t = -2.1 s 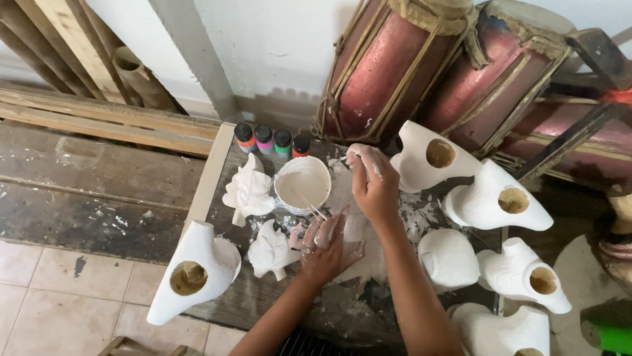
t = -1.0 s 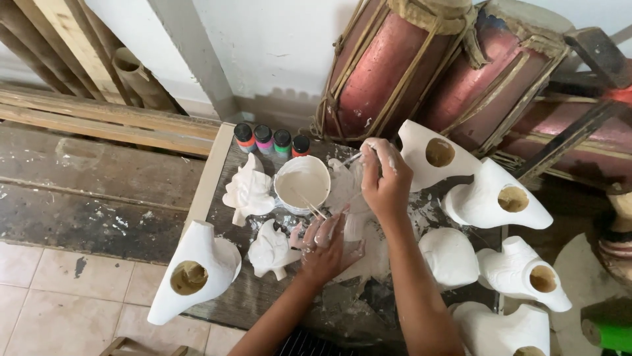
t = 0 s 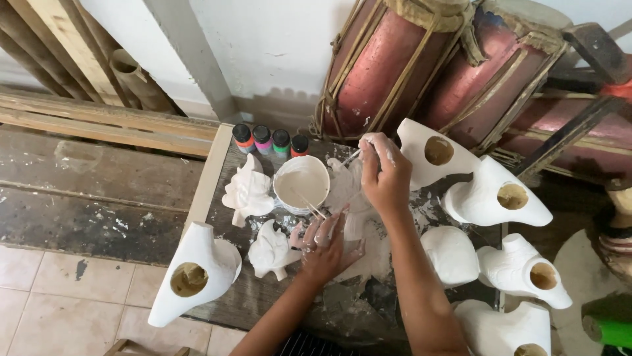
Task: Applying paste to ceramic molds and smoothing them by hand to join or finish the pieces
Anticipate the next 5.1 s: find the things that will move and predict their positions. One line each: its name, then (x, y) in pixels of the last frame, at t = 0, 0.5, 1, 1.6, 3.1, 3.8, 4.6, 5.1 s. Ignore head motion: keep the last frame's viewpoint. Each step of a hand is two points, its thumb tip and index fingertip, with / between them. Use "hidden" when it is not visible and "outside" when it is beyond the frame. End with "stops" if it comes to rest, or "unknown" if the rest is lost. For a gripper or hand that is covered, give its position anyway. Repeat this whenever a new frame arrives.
thin paintbrush: (353, 156) (353, 156) (363, 158) (366, 159) (385, 163) (375, 158) (361, 154) (355, 156)
right hand: (365, 140)/(360, 148) (368, 140)/(361, 148) (374, 138)/(367, 147) (377, 140)/(369, 151) (406, 153)/(399, 162) (391, 145)/(383, 153) (378, 137)/(369, 147) (365, 139)/(359, 148)

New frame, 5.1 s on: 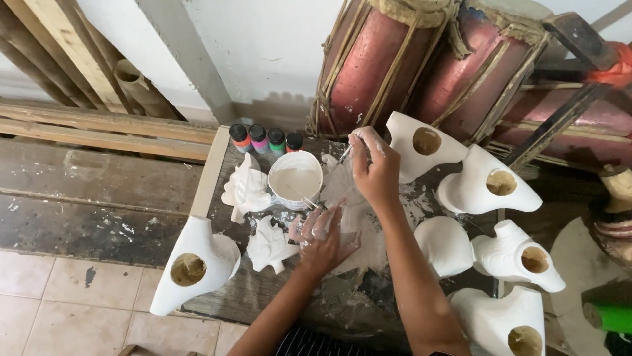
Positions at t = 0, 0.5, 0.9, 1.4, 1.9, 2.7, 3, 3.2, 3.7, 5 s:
thin paintbrush: (345, 153) (339, 156) (338, 157) (334, 158) (341, 157) (364, 164) (372, 176) (374, 174) (381, 167) (379, 171)
left hand: (361, 233)/(342, 207) (362, 229)/(343, 206) (362, 230)/(344, 207) (362, 232)/(346, 208) (359, 229)/(344, 210) (357, 233)/(344, 213) (366, 237)/(354, 219) (362, 236)/(351, 220) (357, 229)/(345, 211) (359, 227)/(347, 209)
right hand: (354, 136)/(349, 145) (349, 136)/(345, 144) (348, 137)/(344, 143) (336, 143)/(335, 148) (351, 141)/(346, 146) (375, 149)/(369, 158) (384, 155)/(376, 166) (388, 159)/(381, 169) (398, 157)/(390, 159) (397, 159)/(389, 165)

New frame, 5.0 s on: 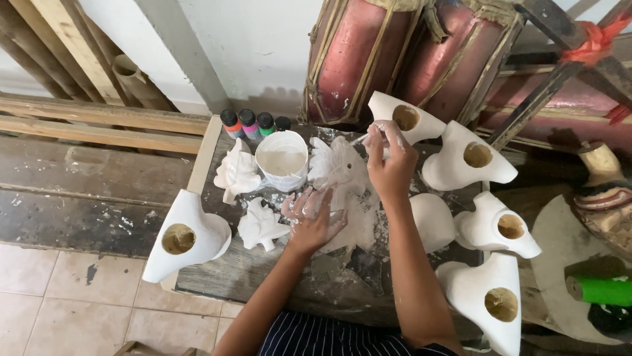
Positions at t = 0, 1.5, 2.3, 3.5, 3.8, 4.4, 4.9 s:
thin paintbrush: (359, 139) (350, 146) (347, 151) (341, 135) (341, 137) (336, 139) (326, 144)
left hand: (348, 204)/(336, 187) (354, 215)/(340, 195) (350, 213)/(334, 190) (352, 216)/(340, 196) (352, 215)/(341, 197) (351, 217)/(341, 198) (352, 220)/(342, 202)
right hand: (376, 127)/(369, 134) (360, 122)/(357, 133) (357, 123)/(356, 136) (344, 122)/(344, 135) (342, 122)/(343, 137) (340, 122)/(339, 132) (337, 124)/(337, 133)

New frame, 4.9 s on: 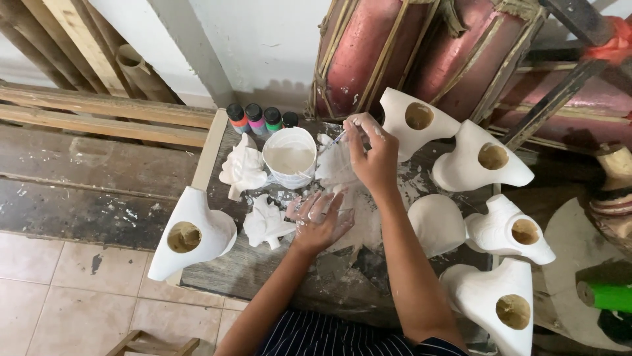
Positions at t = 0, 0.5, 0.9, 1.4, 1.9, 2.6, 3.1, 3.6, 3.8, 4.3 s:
thin paintbrush: (335, 141) (341, 135) (337, 137) (347, 137) (354, 131) (355, 128) (356, 126) (363, 134) (363, 131) (365, 141)
right hand: (347, 121)/(346, 130) (348, 119)/(347, 132) (344, 123)/(343, 134) (356, 120)/(353, 131) (369, 115)/(362, 125) (366, 110)/(360, 119) (368, 106)/(364, 115) (365, 109)/(367, 121) (368, 109)/(367, 119) (372, 110)/(374, 121)

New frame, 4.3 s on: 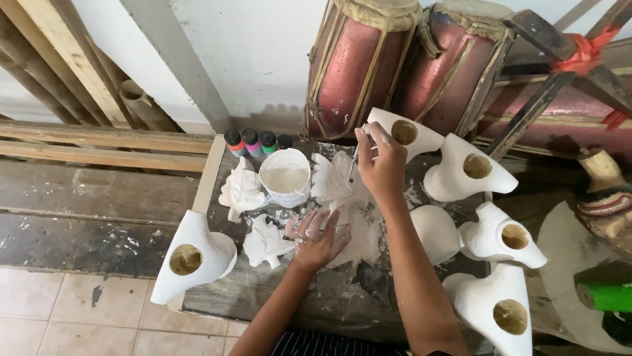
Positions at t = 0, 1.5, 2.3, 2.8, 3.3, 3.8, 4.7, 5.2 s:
white torso-shaped piece: (403, 136) (403, 136) (393, 139) (394, 168) (383, 189) (378, 224) (355, 286) (320, 269)
left hand: (349, 230)/(338, 214) (367, 237)/(351, 225) (416, 145)/(373, 132) (380, 141)/(389, 139) (420, 190)/(377, 170) (415, 217)/(371, 203) (368, 354)/(337, 232) (340, 294)/(308, 249)
right hand: (358, 130)/(361, 140) (387, 257)/(379, 268) (375, 281)/(379, 268) (351, 294)/(355, 265) (371, 275)/(374, 259) (396, 295)/(437, 258) (397, 273)/(388, 244) (372, 225)/(352, 247)

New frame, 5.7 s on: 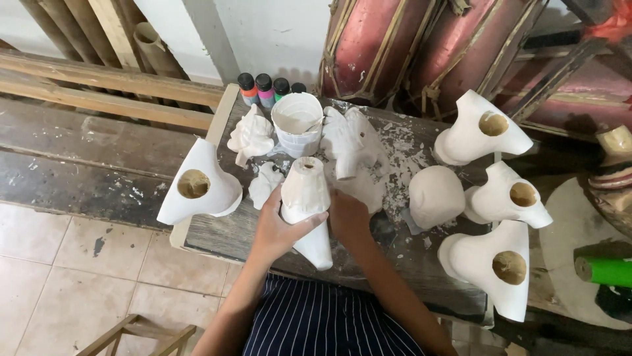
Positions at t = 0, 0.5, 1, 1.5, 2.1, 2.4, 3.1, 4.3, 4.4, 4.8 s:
white torso-shaped piece: (307, 205) (315, 208) (347, 212) (345, 217) stops
dark piece of sandpaper: (380, 227) (354, 214) (402, 213) (391, 206) (389, 208) (386, 198) (385, 199) (387, 196) (388, 199) (385, 204)
left hand: (327, 216)/(301, 189) (331, 217)/(303, 192) (365, 228)/(329, 186) (364, 231)/(332, 189) (365, 239)/(334, 196) (363, 233)/(333, 196) (366, 234)/(337, 193) (363, 235)/(332, 195) stops
right hand: (330, 206)/(331, 202) (342, 216)/(352, 199) (390, 209)/(400, 211) (376, 200)/(384, 210) (373, 212)/(376, 210) (376, 205)/(376, 202) (378, 210)/(376, 210) (382, 207)/(376, 210) (380, 211)/(373, 212) (378, 219)/(371, 217)

